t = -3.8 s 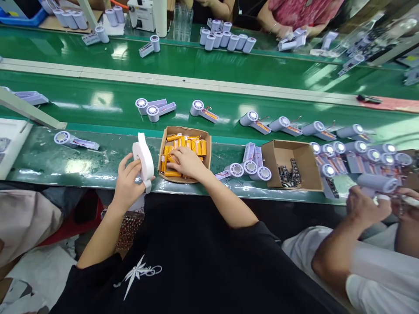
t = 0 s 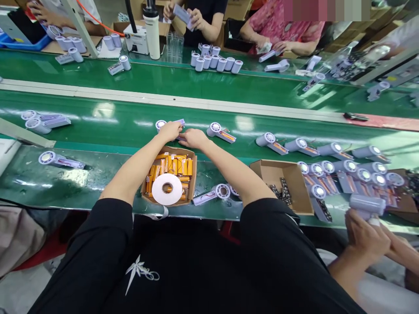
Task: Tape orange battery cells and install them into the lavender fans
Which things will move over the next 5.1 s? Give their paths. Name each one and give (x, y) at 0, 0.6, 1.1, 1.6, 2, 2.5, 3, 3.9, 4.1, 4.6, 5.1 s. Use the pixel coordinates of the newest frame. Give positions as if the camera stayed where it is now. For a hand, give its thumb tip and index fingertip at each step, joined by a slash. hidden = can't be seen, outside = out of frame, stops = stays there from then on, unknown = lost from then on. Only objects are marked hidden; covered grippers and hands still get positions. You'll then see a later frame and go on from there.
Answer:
white tape roll: (167, 188) (167, 188) (166, 192) (130, 178) (132, 181) (153, 190) (161, 190) (170, 186) (172, 186) (169, 187) (169, 187)
lavender fan: (178, 137) (185, 139) (234, 149) stops
lavender fan: (168, 125) (168, 125) (168, 125) (168, 125) (168, 125) (168, 125) (168, 125) (168, 125) (168, 125) (207, 127) (177, 135)
orange battery cell: (183, 138) (192, 140) (232, 143) stops
orange battery cell: hidden hidden hidden hidden (160, 173) (150, 198) (177, 196) (187, 193) (189, 199) (227, 181) (207, 128)
left hand: (180, 130)/(181, 131) (186, 132)/(185, 131) (161, 204)/(167, 193) (131, 196)/(131, 187) (129, 196)/(133, 190) (137, 200)/(155, 197) (157, 206)/(167, 199) (180, 193)/(185, 193) (189, 192)/(191, 194) (204, 138)/(208, 130) (175, 140)/(176, 138)
right hand: (181, 142)/(179, 138) (195, 147)/(190, 136) (202, 189)/(199, 183) (143, 236)/(148, 242) (169, 176)/(163, 175) (163, 186)/(162, 180) (183, 178)/(182, 171) (177, 193)/(176, 183) (174, 199)/(174, 195) (208, 190)/(208, 173) (200, 136)/(200, 123)

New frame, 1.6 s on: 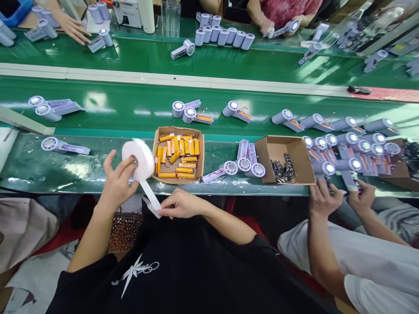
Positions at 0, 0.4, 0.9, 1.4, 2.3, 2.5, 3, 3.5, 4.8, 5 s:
white tape roll: (138, 160) (140, 163) (161, 172) (169, 171) (179, 165) (181, 166) (177, 167) stops
lavender fan: (185, 107) (185, 107) (185, 107) (185, 107) (185, 107) (185, 107) (212, 105) (180, 116) (192, 114) (194, 115)
orange battery cell: hidden (170, 150) (172, 163) (200, 157) (203, 162) (204, 170) (245, 145) (220, 95) (200, 113) (199, 117)
left hand: (140, 178)/(140, 168) (138, 178)/(142, 171) (147, 182)/(165, 177) (167, 185)/(177, 178) (191, 168)/(197, 168) (201, 165)/(203, 168) (207, 118)/(211, 110) (177, 122)/(179, 121) (193, 112)/(194, 112) (194, 112)/(196, 112)
right hand: (157, 212)/(162, 218) (175, 158)/(169, 158) (174, 163)/(171, 159) (194, 154)/(191, 149) (187, 171)/(184, 162) (184, 177)/(184, 174) (218, 165)/(216, 150) (206, 113)/(205, 100) (196, 122)/(195, 114) (195, 125)/(194, 117)

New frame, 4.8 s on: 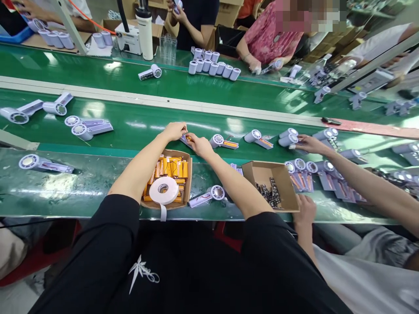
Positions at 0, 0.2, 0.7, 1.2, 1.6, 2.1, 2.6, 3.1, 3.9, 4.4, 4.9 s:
white tape roll: (164, 189) (164, 189) (164, 189) (159, 183) (108, 175) (142, 185) (152, 188) (158, 182) (165, 187) stops
lavender fan: (183, 137) (184, 138) (188, 157) stops
lavender fan: (90, 130) (90, 130) (90, 130) (90, 130) (90, 130) (90, 130) (90, 130) (90, 130) (128, 134) (151, 141) (155, 142)
orange battery cell: (189, 138) (188, 141) (196, 162) stops
orange battery cell: hidden hidden hidden hidden hidden (170, 167) (171, 182) (178, 171) (206, 170) (194, 145) (173, 134)
left hand: (185, 132)/(186, 132) (186, 133)/(187, 133) (179, 170)/(181, 165) (156, 199)/(160, 191) (121, 191)/(118, 185) (135, 199)/(145, 191) (142, 199)/(157, 194) (149, 194)/(161, 188) (139, 141)/(137, 135) (150, 144)/(152, 144) (159, 142)/(160, 142)
right hand: (187, 142)/(186, 135) (186, 145)/(185, 137) (201, 159)/(196, 153) (170, 215)/(170, 206) (155, 194)/(151, 189) (161, 172)/(158, 163) (166, 184)/(169, 189) (171, 179)/(173, 175) (207, 169)/(205, 160) (190, 145)/(197, 131) (169, 134)/(174, 126)

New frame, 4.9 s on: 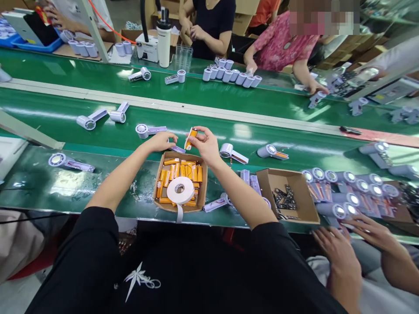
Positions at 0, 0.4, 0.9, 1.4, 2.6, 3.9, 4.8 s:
lavender fan: (170, 146) (213, 154) stops
orange battery cell: (191, 139) (206, 164) (207, 193) (215, 185) (207, 196) (238, 183) (265, 201)
left hand: (174, 146)/(174, 146) (197, 178)/(196, 170) (193, 207)/(201, 214) (199, 243)/(207, 242) (195, 211)/(200, 209) (201, 240)/(209, 239) (202, 233)/(196, 226)
right hand: (188, 139)/(192, 132) (202, 168)/(216, 159) (213, 198)/(217, 182) (215, 181)/(217, 172) (208, 203)/(216, 185) (236, 188)/(242, 174) (268, 207)/(271, 188)

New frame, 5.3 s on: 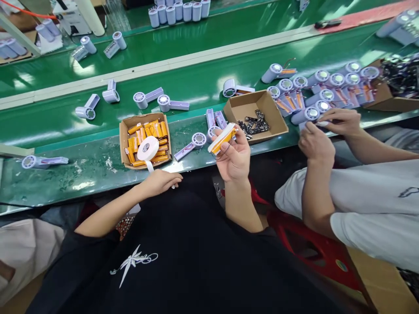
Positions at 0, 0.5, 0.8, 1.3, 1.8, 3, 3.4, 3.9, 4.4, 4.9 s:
lavender fan: (171, 104) (171, 104) (171, 104) (181, 100) (186, 107) (197, 106) (199, 105) (205, 91) (214, 88) (223, 86)
lavender fan: (147, 97) (147, 97) (147, 97) (147, 97) (147, 97) (147, 97) (147, 97) (176, 90) (131, 105) (132, 113)
lavender fan: (88, 108) (88, 108) (88, 108) (88, 108) (88, 108) (88, 108) (88, 108) (88, 108) (129, 88) (114, 101)
lavender fan: (111, 92) (111, 92) (111, 92) (111, 92) (111, 92) (111, 92) (111, 92) (111, 92) (111, 92) (137, 79)
orange battery cell: (223, 140) (213, 151) (214, 153) (222, 132) (203, 95) (201, 106) (202, 105) (211, 101) (220, 96) (230, 90)
left hand: (179, 181)/(180, 182) (101, 197)/(115, 186) (116, 206)/(125, 199) (182, 108)/(183, 108) (187, 106)/(187, 107) (197, 98)/(198, 100) (200, 98)/(201, 99) (196, 92)/(195, 83) (140, 98)/(134, 94) (133, 117)/(129, 109)
right hand: (220, 144)/(230, 127) (207, 157)/(214, 140) (208, 157)/(215, 142) (220, 132)/(228, 120) (201, 99)/(202, 87) (197, 105)/(196, 106) (199, 108)/(201, 106) (207, 97)/(205, 97) (188, 86)/(185, 83) (150, 97)/(149, 85)

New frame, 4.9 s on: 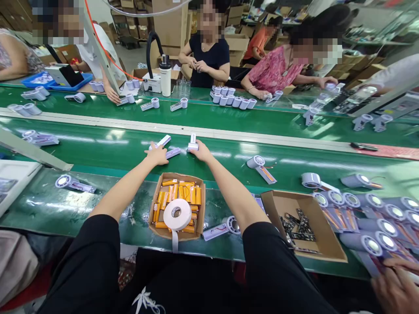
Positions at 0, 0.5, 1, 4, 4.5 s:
white tape roll: (177, 214) (177, 214) (177, 214) hidden (172, 226)
lavender fan: (167, 155) (133, 180) (120, 205) (120, 209) (120, 209)
lavender fan: (159, 146) (134, 172) (97, 209) (107, 202) (107, 202)
lavender fan: (192, 145) (216, 200) (216, 291) (218, 216) (218, 216)
left hand: (169, 163)/(167, 153) (141, 176)/(138, 175) (124, 209)/(121, 195) unknown
right hand: (190, 151)/(192, 141) (218, 200)/(213, 185) (213, 221)/(210, 210) (191, 227)/(202, 216) (191, 232)/(197, 229)

